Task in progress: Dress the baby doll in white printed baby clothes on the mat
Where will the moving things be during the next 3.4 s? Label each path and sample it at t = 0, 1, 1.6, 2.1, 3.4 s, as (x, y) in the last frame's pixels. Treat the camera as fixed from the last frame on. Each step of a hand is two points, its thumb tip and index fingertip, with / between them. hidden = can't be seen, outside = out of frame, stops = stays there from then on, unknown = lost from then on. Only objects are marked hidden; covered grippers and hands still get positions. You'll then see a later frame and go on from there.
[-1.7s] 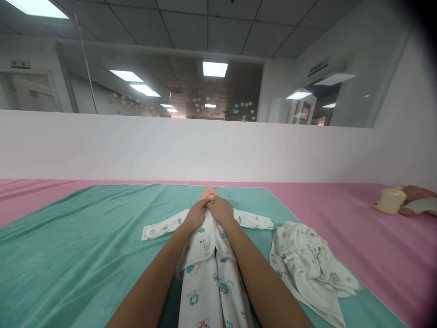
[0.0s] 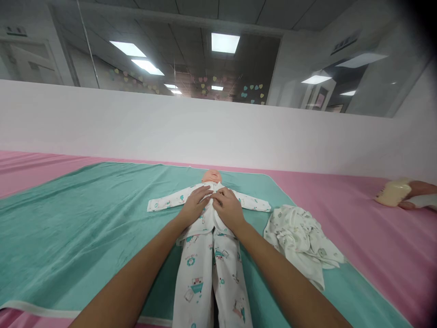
right hand: (216, 200)/(210, 198) (215, 211)/(211, 203) (216, 198)/(220, 204) (220, 200)/(221, 201) (219, 194)/(222, 197)

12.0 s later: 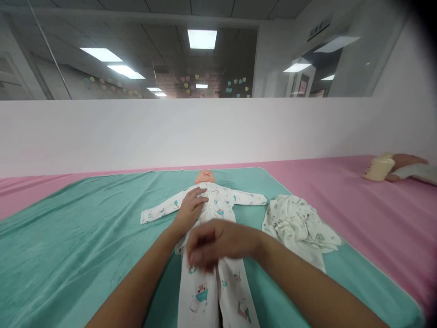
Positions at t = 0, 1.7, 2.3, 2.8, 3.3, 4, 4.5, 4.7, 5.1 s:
white printed baby shirt: (210, 204) (213, 204) (222, 202) (201, 204) (198, 203) (200, 204) (197, 203) (198, 203) (183, 215)
left hand: (202, 201)/(210, 202) (204, 206)/(210, 214) (192, 200)/(195, 202) (167, 198)/(168, 194) (163, 200)/(167, 191) (173, 202)/(176, 196) (171, 199)/(174, 197) (171, 200)/(174, 197) (165, 199)/(168, 194)

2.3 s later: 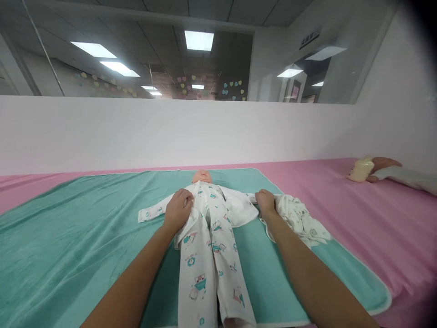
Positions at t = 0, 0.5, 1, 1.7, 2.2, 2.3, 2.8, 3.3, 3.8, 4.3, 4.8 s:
white printed baby shirt: (218, 200) (199, 202) (196, 201) (198, 203) (195, 202) (195, 202) (181, 213) (182, 216) (177, 217) (182, 219) (182, 219)
left hand: (191, 199)/(193, 200) (165, 197)/(167, 193) (162, 199)/(165, 191) (171, 201)/(174, 195) (169, 199)/(172, 196) (169, 199)/(172, 196) (163, 199)/(166, 193) (161, 201)/(159, 195) (157, 198)/(160, 192) (142, 199)/(148, 198) (168, 195)/(167, 206)
right hand: (258, 196)/(262, 197) (217, 205)/(212, 195) (212, 204)/(207, 190) (180, 197)/(180, 193) (178, 207)/(175, 203) (178, 207)/(175, 203) (177, 200)/(175, 194) (186, 190)/(185, 184) (179, 197)/(178, 189) (194, 190)/(193, 187) (228, 198)/(225, 191)

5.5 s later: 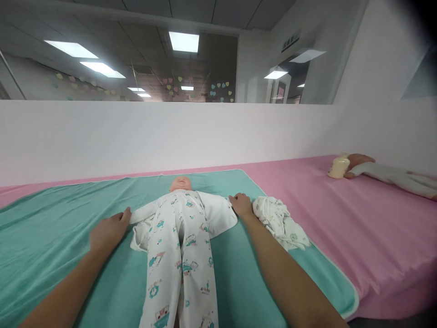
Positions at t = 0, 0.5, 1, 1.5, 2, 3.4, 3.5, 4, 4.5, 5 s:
baby doll: (181, 202) (176, 204) (177, 202) (175, 202) (175, 203) (172, 199) (172, 199) (173, 203) (173, 202) (170, 205)
white printed baby shirt: (214, 213) (214, 213) (208, 217) (211, 219) (210, 219) (215, 216) (214, 215) (216, 216) (191, 224) (191, 224)
left hand: (131, 213)/(129, 221) (119, 218)/(119, 228) (124, 207)/(126, 204) (206, 205)/(208, 200) (208, 204)/(211, 201) (197, 194)/(204, 194) (196, 193)/(204, 192) (199, 196)/(202, 194) (150, 219)/(154, 211) (150, 238)/(155, 212)
right hand: (231, 196)/(234, 200) (240, 197)/(238, 197) (203, 212)/(205, 197) (214, 204)/(212, 198) (218, 200)/(217, 199) (229, 203)/(223, 199) (229, 202)/(222, 199) (227, 199)/(224, 197) (220, 205)/(213, 194) (193, 214)/(195, 197)

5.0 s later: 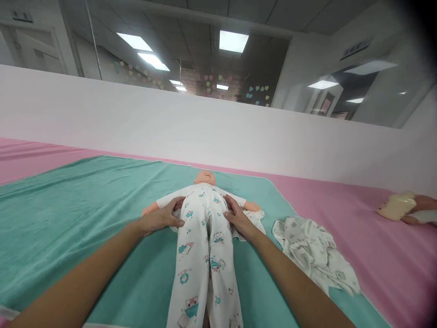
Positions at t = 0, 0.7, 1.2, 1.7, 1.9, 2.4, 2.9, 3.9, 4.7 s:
white printed baby pants: (206, 248) (206, 256) (206, 257) (206, 264) (206, 266) (205, 270) (206, 271) (205, 264) (203, 269)
left hand: (185, 223)/(188, 199) (187, 223)/(188, 207) (188, 220)/(188, 196) (188, 221)/(188, 197) (189, 221)/(189, 200) (186, 225)/(184, 221) (187, 232)/(188, 220) (189, 220)/(190, 216) (192, 231)/(193, 222)
right hand: (225, 212)/(226, 195) (221, 220)/(227, 195) (221, 221)/(221, 200) (219, 221)/(223, 208) (219, 221)/(226, 217) (222, 215)/(231, 223) (226, 245)/(218, 210) (222, 227)/(216, 221) (218, 240)/(213, 230)

